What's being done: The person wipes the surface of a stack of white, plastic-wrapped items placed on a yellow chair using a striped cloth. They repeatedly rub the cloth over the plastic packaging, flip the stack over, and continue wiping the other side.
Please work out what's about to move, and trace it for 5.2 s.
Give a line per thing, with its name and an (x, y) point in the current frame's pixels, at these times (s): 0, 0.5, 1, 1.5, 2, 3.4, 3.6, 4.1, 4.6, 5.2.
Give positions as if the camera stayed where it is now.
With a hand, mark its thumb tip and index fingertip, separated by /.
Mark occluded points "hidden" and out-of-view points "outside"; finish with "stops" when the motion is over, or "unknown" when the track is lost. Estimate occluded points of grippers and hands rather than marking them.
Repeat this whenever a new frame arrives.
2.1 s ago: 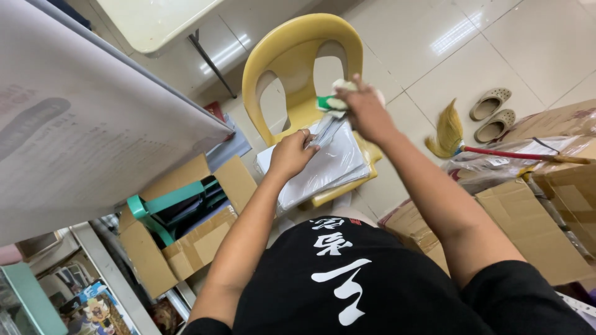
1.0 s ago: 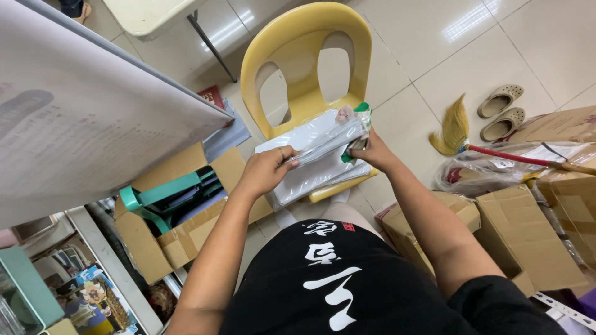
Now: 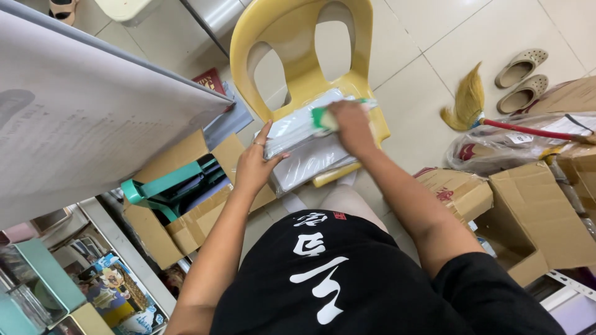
green, white and red striped cloth: (326, 118) (307, 125) (285, 130) (283, 130) (277, 134) (321, 110) (346, 109) (343, 113) (347, 102) (370, 98)
plastic-wrapped paper stack with binder clip: (307, 128) (309, 126) (311, 119) (312, 120) (309, 115) (296, 128) (299, 133) (300, 138) (302, 133) (308, 128)
left hand: (288, 157)/(269, 119) (284, 153)/(265, 115) (281, 151)/(256, 111) (281, 153)/(256, 111) (279, 150)/(254, 109) (279, 155)/(249, 117) (281, 155)/(251, 116) (281, 159)/(251, 121) (281, 159)/(250, 122) (278, 164)/(263, 133)
right hand: (338, 122)/(329, 109) (323, 129)/(311, 115) (307, 133)/(288, 115) (292, 143)/(271, 125) (300, 136)/(280, 119) (330, 121)/(321, 103) (337, 117)/(326, 101) (346, 118)/(335, 101) (347, 109)/(339, 93) (367, 114)/(375, 95)

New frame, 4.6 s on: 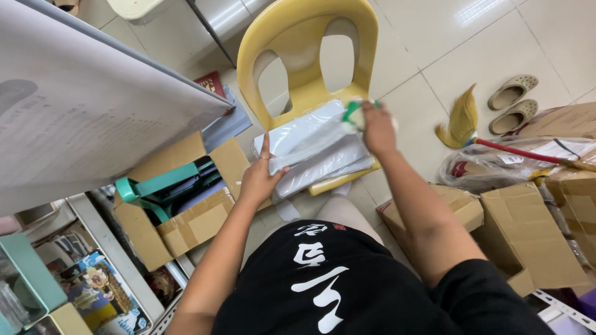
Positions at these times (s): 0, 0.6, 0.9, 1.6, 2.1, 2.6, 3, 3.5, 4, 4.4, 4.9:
green, white and red striped cloth: (358, 116) (379, 113) (377, 127) (370, 129) (288, 155) (309, 139) (368, 115) (371, 109) (365, 106) (307, 133) (324, 129)
plastic-wrapped paper stack with binder clip: (312, 144) (317, 141) (319, 142) (331, 129) (336, 137) (336, 132) (336, 129) (334, 131) (332, 132) (327, 131) (324, 138)
left hand: (289, 169)/(261, 130) (285, 174)/(273, 142) (288, 156)/(285, 152) (290, 165)/(283, 130) (298, 160)/(297, 146) (305, 156)/(302, 145) (304, 157)/(300, 142) (302, 159)/(300, 144) (300, 160)/(297, 146) (294, 158)/(290, 147) (294, 160)/(292, 145)
right hand: (357, 123)/(351, 107) (375, 129)/(384, 111) (372, 139)/(377, 115) (372, 132)/(370, 116) (302, 155)/(284, 140) (331, 142)/(320, 120) (355, 126)/(355, 94) (364, 120)/(371, 86) (357, 120)/(363, 88) (320, 134)/(308, 115) (336, 136)/(324, 114)

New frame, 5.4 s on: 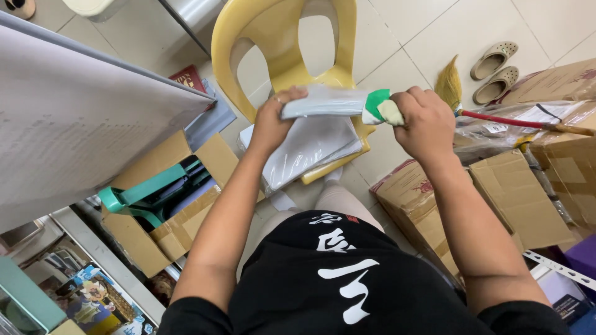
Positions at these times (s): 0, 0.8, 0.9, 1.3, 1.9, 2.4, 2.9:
green, white and red striped cloth: (382, 108) (311, 154) (311, 155) (314, 154) (317, 162) (317, 152) (315, 156)
plastic-wrapped paper stack with binder clip: (337, 102) (316, 119) stops
left hand: (297, 116)/(301, 94) (229, 271)/(221, 257) (218, 283)/(211, 265) outside outside outside outside/(254, 327)
right hand: (397, 114)/(391, 104) (324, 159)/(319, 152) (326, 157)/(320, 151) (332, 156)/(324, 150) (332, 163)/(327, 158) (330, 156)/(327, 148) (327, 160)/(323, 152)

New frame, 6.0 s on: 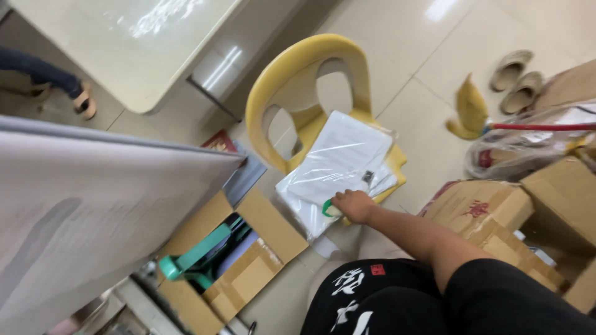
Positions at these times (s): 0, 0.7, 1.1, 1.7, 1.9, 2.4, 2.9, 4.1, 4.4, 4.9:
green, white and red striped cloth: (332, 208) (337, 209) (337, 204) (338, 202) (339, 205) (336, 209) (329, 182) (312, 184) (349, 136) (348, 123)
plastic-wrapped paper stack with binder clip: (339, 160) (339, 160) (339, 160) (339, 160) (339, 160) (339, 160) (336, 165) (335, 172) stops
right hand: (349, 209)/(339, 201) (354, 211)/(344, 203) (353, 206)/(343, 199) (351, 203)/(344, 197) (353, 204)/(344, 199) (352, 213)/(342, 203) (333, 187)/(334, 171) (332, 181)/(317, 181) (351, 151)/(340, 139) (358, 140)/(344, 132)

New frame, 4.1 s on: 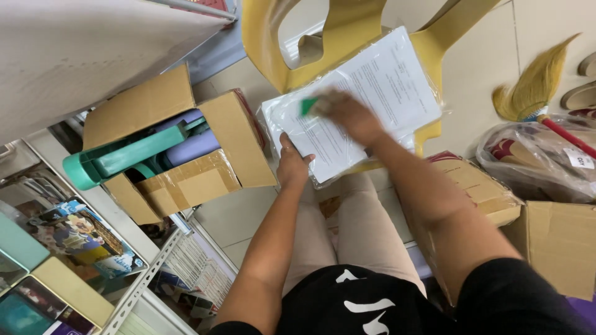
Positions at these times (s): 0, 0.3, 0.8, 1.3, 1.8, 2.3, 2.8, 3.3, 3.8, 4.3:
green, white and red striped cloth: (317, 105) (404, 63) (417, 42) (389, 100) (338, 144) (446, 168) (578, 230) (549, 170) (450, 154) (447, 199)
plastic-wrapped paper stack with binder clip: (354, 104) (350, 105) (349, 104) (356, 104) (360, 104) (379, 101) (378, 92) (365, 83) stops
left hand: (312, 157)/(280, 133) (310, 155)/(281, 132) (314, 155)/(282, 131) (315, 154)/(285, 129) (314, 155)/(286, 131) (402, 182)/(402, 151) (516, 132)/(490, 113) (574, 155)/(569, 162) (444, 156)/(442, 129) (367, 135)/(389, 112)
right hand: (343, 115)/(325, 106) (392, 87)/(389, 61) (411, 78)/(401, 54) (397, 127)/(391, 116) (350, 162)/(333, 144) (478, 173)/(460, 151) (579, 235)/outside outside (464, 161)/(451, 156) (451, 201)/(454, 197)

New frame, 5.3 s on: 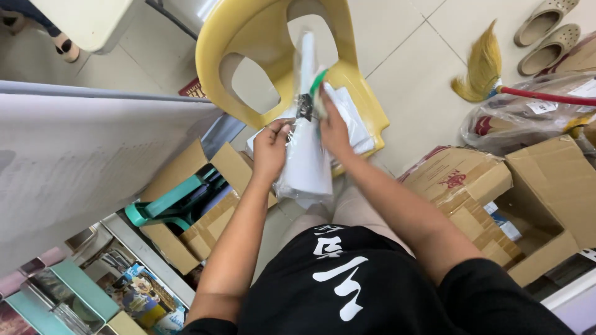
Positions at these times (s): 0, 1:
green, white and red striped cloth: (319, 88) (336, 129)
plastic-wrapped paper stack with binder clip: (305, 126) (302, 107)
left hand: (288, 127)/(292, 122) (269, 131)/(275, 121)
right hand: (330, 121)/(325, 91) (340, 138)/(318, 139)

